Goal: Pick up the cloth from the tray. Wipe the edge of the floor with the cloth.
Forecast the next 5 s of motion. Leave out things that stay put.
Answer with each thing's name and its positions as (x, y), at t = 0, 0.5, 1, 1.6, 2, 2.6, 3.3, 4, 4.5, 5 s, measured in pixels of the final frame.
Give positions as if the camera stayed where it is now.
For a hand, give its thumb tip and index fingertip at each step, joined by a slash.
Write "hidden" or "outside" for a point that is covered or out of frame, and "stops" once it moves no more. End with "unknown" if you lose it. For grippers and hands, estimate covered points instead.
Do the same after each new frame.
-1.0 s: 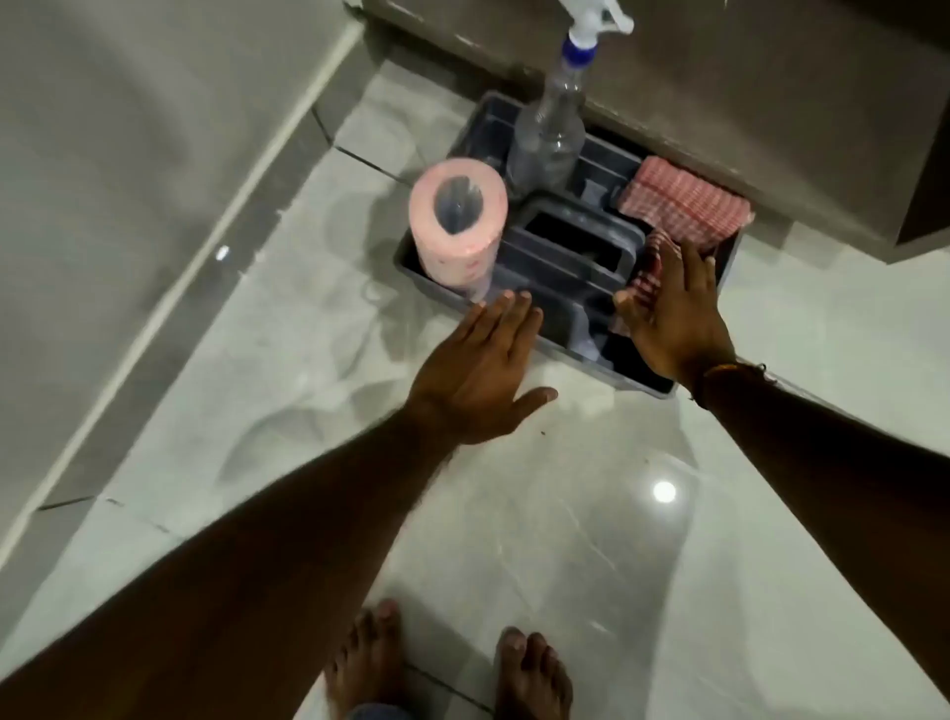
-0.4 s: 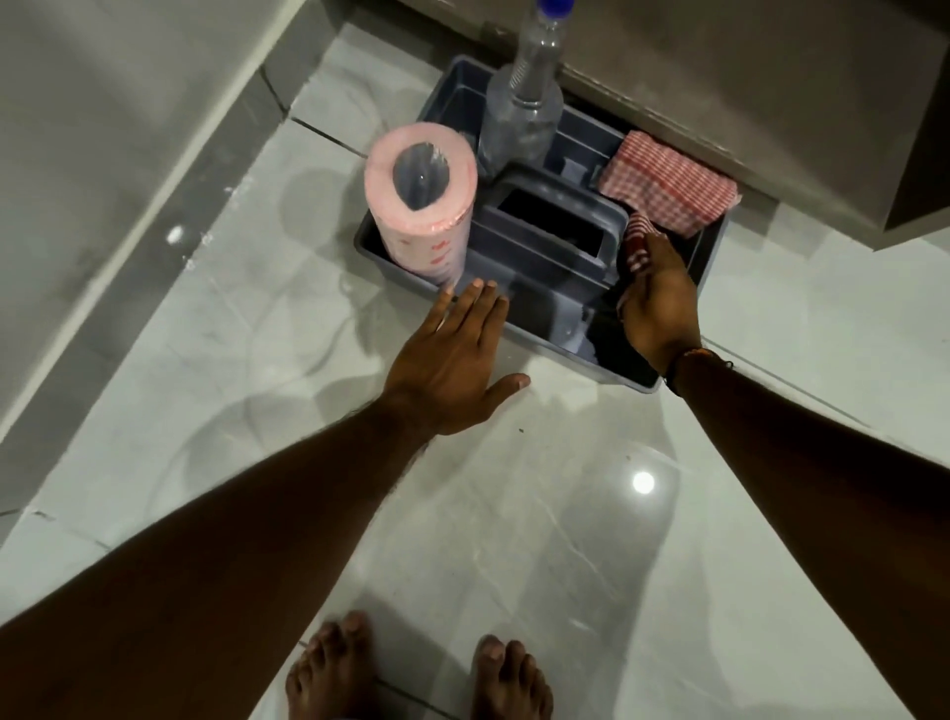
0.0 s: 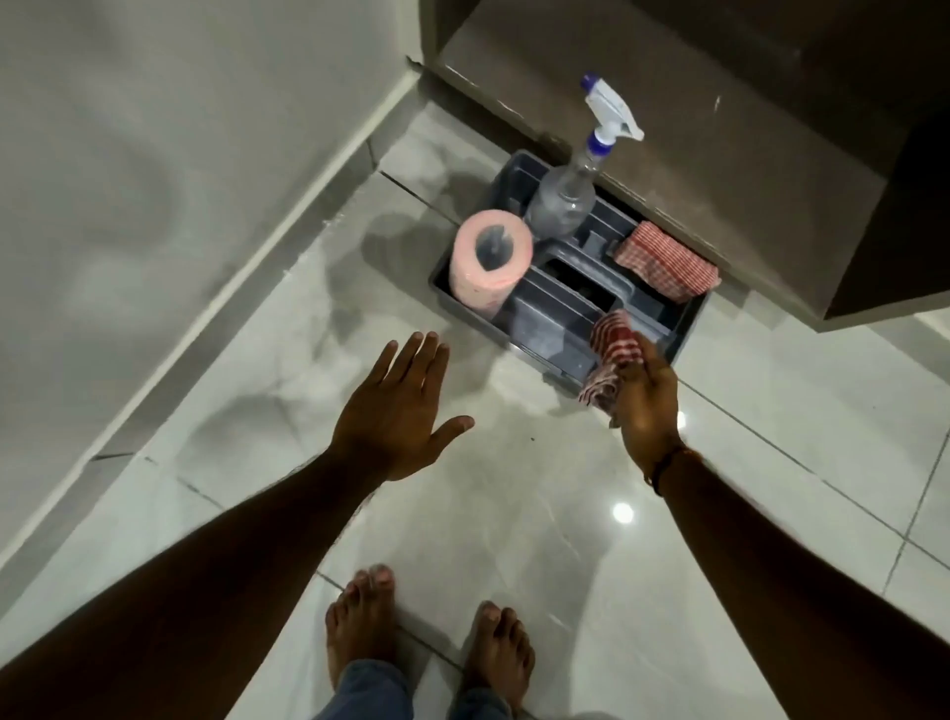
dark red and white checkered cloth: (612, 353) (374, 363) (324, 331) (368, 183) (252, 313) (193, 387) (317, 238) (240, 329) (160, 425) (290, 273)
left hand: (470, 413)/(438, 344) (273, 468)/(219, 418) (279, 463)/(222, 428) (270, 451)/(217, 414) (259, 455)/(214, 421) (247, 478)/(200, 449) (237, 461)/(177, 440) (238, 460)/(169, 442) (224, 476)/(159, 462) (242, 471)/(153, 454)
right hand: (623, 356)/(624, 334) (387, 377)/(379, 341) (337, 375)/(328, 342) (363, 214)/(368, 175) (270, 342)/(241, 311) (224, 424)/(191, 402) (337, 273)/(308, 239) (266, 358)/(237, 335) (180, 460)/(157, 439) (316, 307)/(285, 277)

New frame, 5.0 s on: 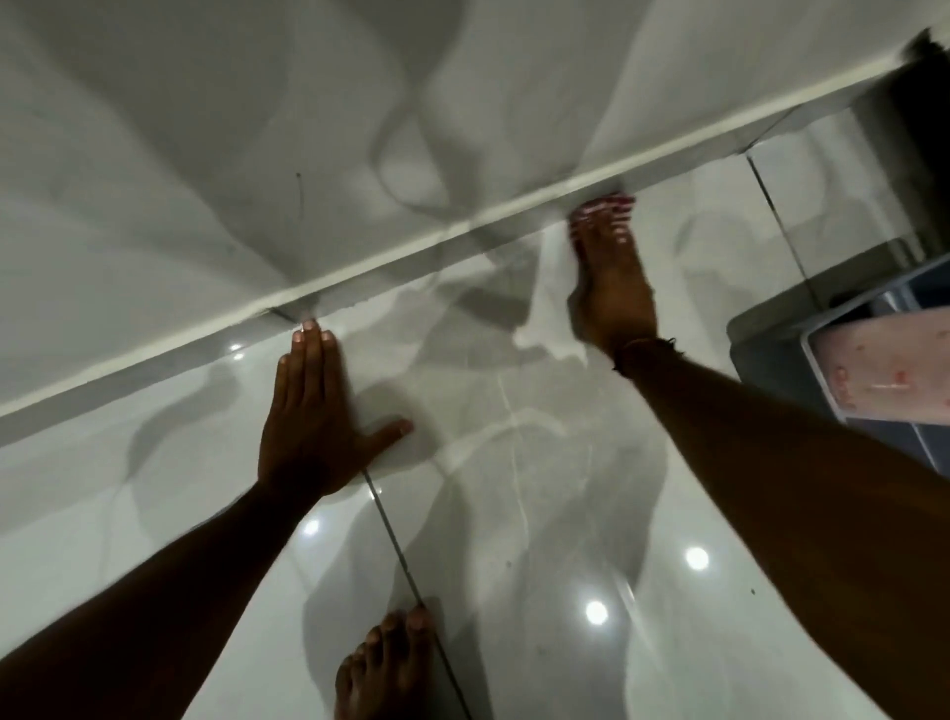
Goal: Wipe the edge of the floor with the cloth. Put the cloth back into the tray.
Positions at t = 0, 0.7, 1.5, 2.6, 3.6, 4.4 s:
dark red and white checkered cloth: (604, 218) (682, 187) (354, 316) (713, 176) (439, 411) outside
left hand: (407, 421)/(321, 337) (408, 417)/(321, 336) (383, 419)/(317, 343) (395, 417)/(314, 339) (415, 492)/(332, 369) (927, 620)/(932, 500)
right hand: (601, 277)/(590, 219) (660, 230)/(671, 181) (371, 375)/(337, 323) (678, 221)/(702, 165) (443, 470)/(430, 404) outside

